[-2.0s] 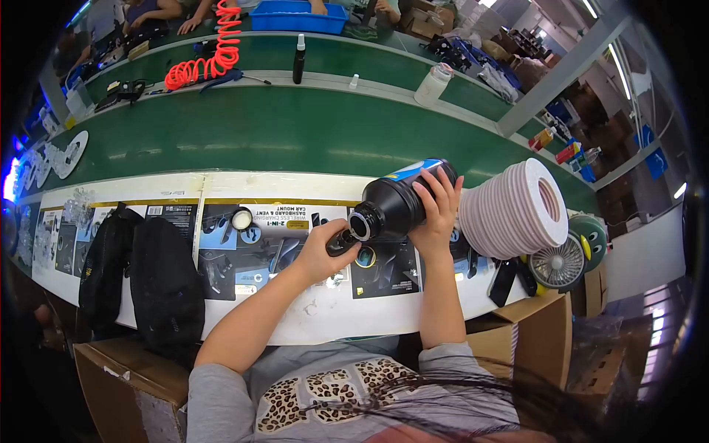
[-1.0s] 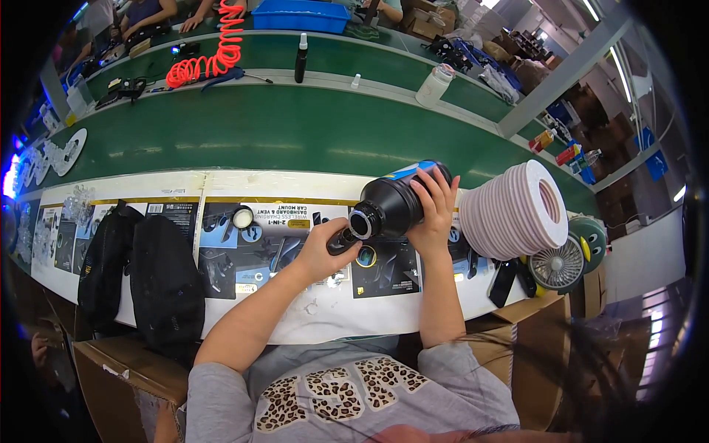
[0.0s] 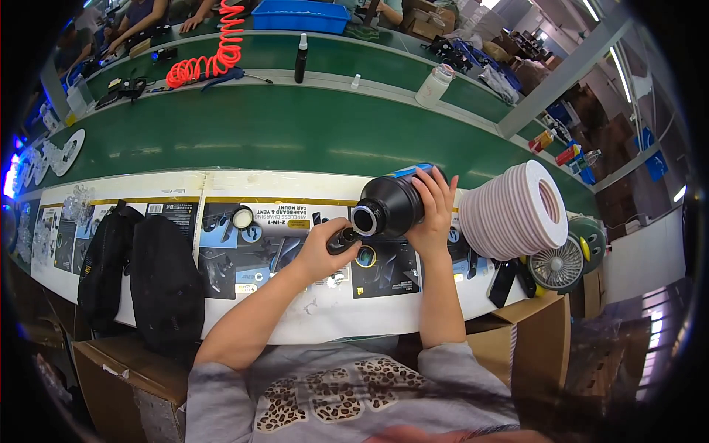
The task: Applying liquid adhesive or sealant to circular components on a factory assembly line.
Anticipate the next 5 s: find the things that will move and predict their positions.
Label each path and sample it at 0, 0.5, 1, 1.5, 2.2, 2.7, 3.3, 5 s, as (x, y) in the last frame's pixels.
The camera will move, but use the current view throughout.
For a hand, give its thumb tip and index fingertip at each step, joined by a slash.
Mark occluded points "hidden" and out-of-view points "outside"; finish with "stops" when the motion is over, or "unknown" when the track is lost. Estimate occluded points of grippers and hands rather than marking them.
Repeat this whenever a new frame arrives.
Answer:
large black adhesive bottle: (399, 200) (397, 201) (395, 201) (397, 201) (418, 185) (405, 186) stops
small black squeeze bottle: (340, 241) (339, 241) (339, 241) (339, 241) (336, 241) (332, 235) (321, 226) (294, 224)
left hand: (359, 247)/(351, 237) (355, 247)/(354, 233) (355, 248)/(354, 234) (354, 248)/(355, 231) (354, 244)/(347, 237) (352, 238)/(343, 234) (340, 230)/(332, 222) (311, 224)/(306, 227)

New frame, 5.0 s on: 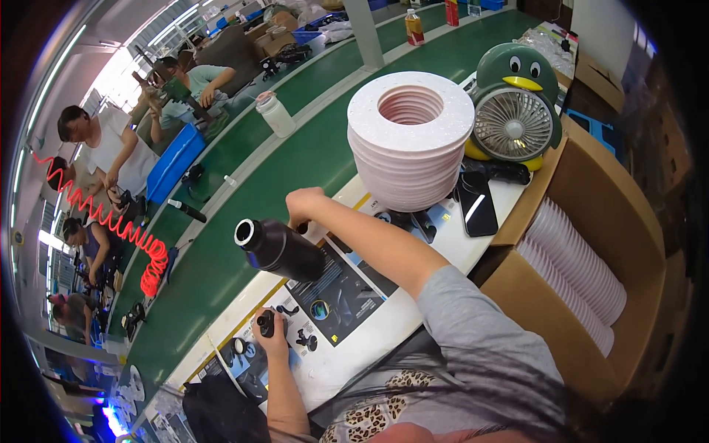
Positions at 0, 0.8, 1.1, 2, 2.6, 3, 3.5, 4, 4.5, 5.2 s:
small black squeeze bottle: (266, 324) (278, 311) (275, 312) (271, 315) (272, 314) (273, 314) (272, 314) (275, 315) stops
black pointed nozzle cap: (301, 227) (239, 308) (250, 305) (255, 307) (257, 307) (255, 308) (255, 308) (258, 310) stops
left hand: (276, 314)/(276, 318) (291, 305)/(288, 306) (285, 305)/(284, 304) (285, 309)/(280, 307) (287, 309)/(278, 301) (287, 310)/(278, 301) (286, 309)/(276, 299) (288, 310)/(276, 297) stops
right hand: (297, 230)/(300, 219) (249, 315)/(257, 295) (259, 311)/(266, 296) (264, 316)/(256, 294) (267, 321)/(259, 296) (264, 324)/(256, 295) (265, 322)/(256, 294) (265, 325)/(259, 295) stops

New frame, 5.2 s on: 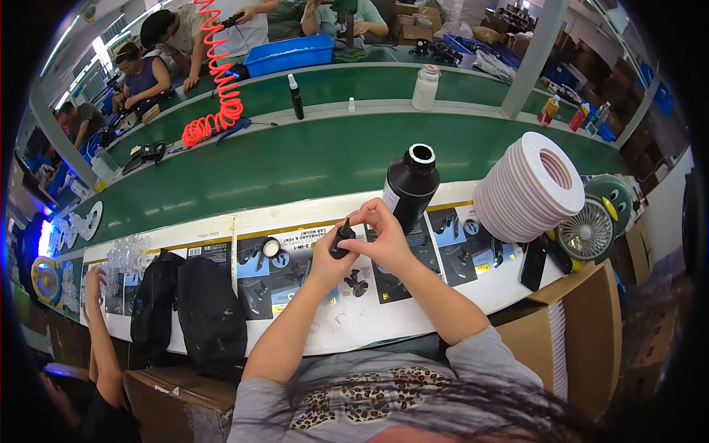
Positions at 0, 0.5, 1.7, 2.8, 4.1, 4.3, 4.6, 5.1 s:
small black squeeze bottle: (340, 246) (338, 246) (340, 244) (336, 235) (336, 239) (336, 239) (334, 234) (284, 244)
black pointed nozzle cap: (346, 230) (343, 232) (345, 229) (338, 221) (334, 223) (334, 223) (335, 219) (283, 228)
flat white ring: (554, 171) (554, 171) (554, 171) (554, 171) (550, 165) (563, 154) (529, 259) (352, 292)
left hand: (358, 248)/(352, 231) (357, 249)/(351, 237) (358, 244)/(350, 224) (351, 240)/(345, 218) (307, 276)/(275, 229) (312, 269)/(284, 225) (344, 247)/(327, 221) (298, 251)/(285, 235)
right hand: (342, 249)/(357, 219) (342, 249)/(357, 220) (340, 244)/(364, 226) (377, 232)/(386, 213) (544, 189)/(549, 161) (563, 190)/(569, 164) (543, 334)/(557, 294) (374, 344)/(362, 323)

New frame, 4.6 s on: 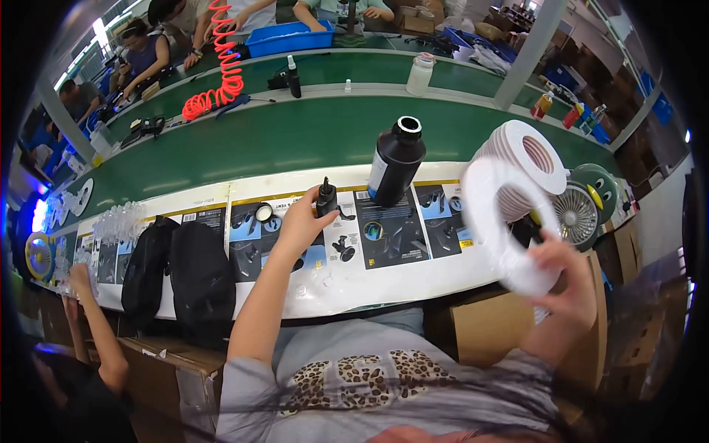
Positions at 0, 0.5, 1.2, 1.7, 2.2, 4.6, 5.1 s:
small black squeeze bottle: (326, 202) (278, 205) (351, 231) (370, 209) (341, 200) (319, 209) (328, 199)
black pointed nozzle cap: (327, 187) (278, 190) (353, 228) (333, 223) (311, 221) (299, 229) (305, 219)
flat white ring: (510, 226) (340, 258) (331, 253) stops
left hand: (334, 215)/(319, 190) (290, 213)/(279, 198) (343, 247)/(360, 220) (267, 193)/(267, 184) (270, 197)/(270, 188) unknown
right hand: (525, 300)/(538, 261) (359, 310)/(349, 287) (364, 215)/(337, 232) (382, 197)/(380, 186) (340, 197)/(346, 173) (316, 209)/(318, 187) (325, 195)/(331, 175)

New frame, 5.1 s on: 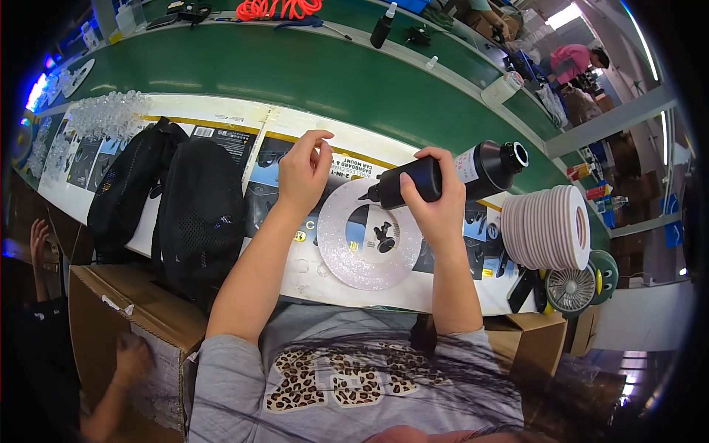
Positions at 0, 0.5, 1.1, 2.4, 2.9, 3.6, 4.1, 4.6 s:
small black squeeze bottle: (408, 184) (402, 183) (402, 184) (392, 169) (389, 168) (384, 171) stops
black pointed nozzle cap: (370, 195) (368, 194) (368, 195) (359, 180) (357, 181) (351, 183) stops
right hand: (405, 178)/(420, 158) (399, 178)/(413, 158) (400, 177)/(412, 159) (389, 162)/(403, 145) (387, 160)/(399, 143) (383, 164)/(395, 146) (377, 167)/(388, 149) (378, 168)/(389, 149)

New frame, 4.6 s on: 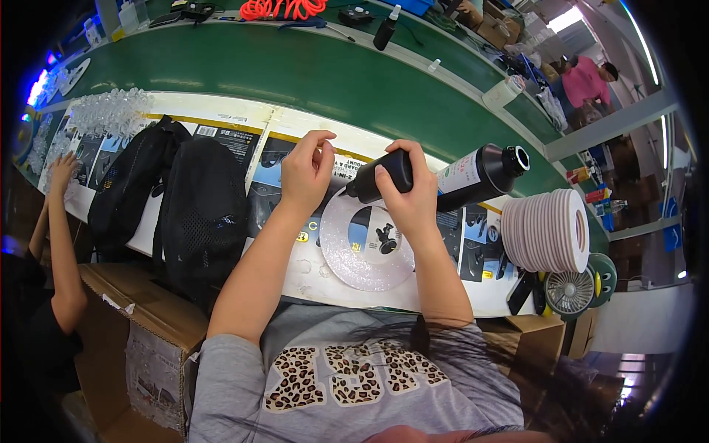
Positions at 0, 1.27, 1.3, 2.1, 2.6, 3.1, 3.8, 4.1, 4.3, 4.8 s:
small black squeeze bottle: (382, 176) (419, 213) (423, 218) (490, 198) (479, 196) (485, 200) stops
black pointed nozzle cap: (350, 189) (409, 175) (413, 180) (496, 177) hidden hidden (501, 182) stops
black screw cap with white liner: hidden (307, 161) (307, 161) (307, 161) (307, 161) (310, 149) (507, 140) (525, 157) (523, 160) (531, 164)
left hand: (327, 145)/(331, 137) (276, 137)/(278, 129) (276, 137)/(277, 129) (283, 135)/(284, 128) (293, 139)/(285, 126) (314, 162)/(306, 132) (482, 145)/(509, 115) (502, 159)/(523, 136) (506, 165)/(517, 147) (517, 172)/(524, 156)
right hand: (380, 170)/(391, 152) (430, 224)/(430, 212) (429, 231)/(432, 216) (484, 200)/(494, 204) (476, 217)/(486, 198) (499, 218)/(513, 203) (438, 195)/(489, 167) (435, 190)/(482, 167) stops

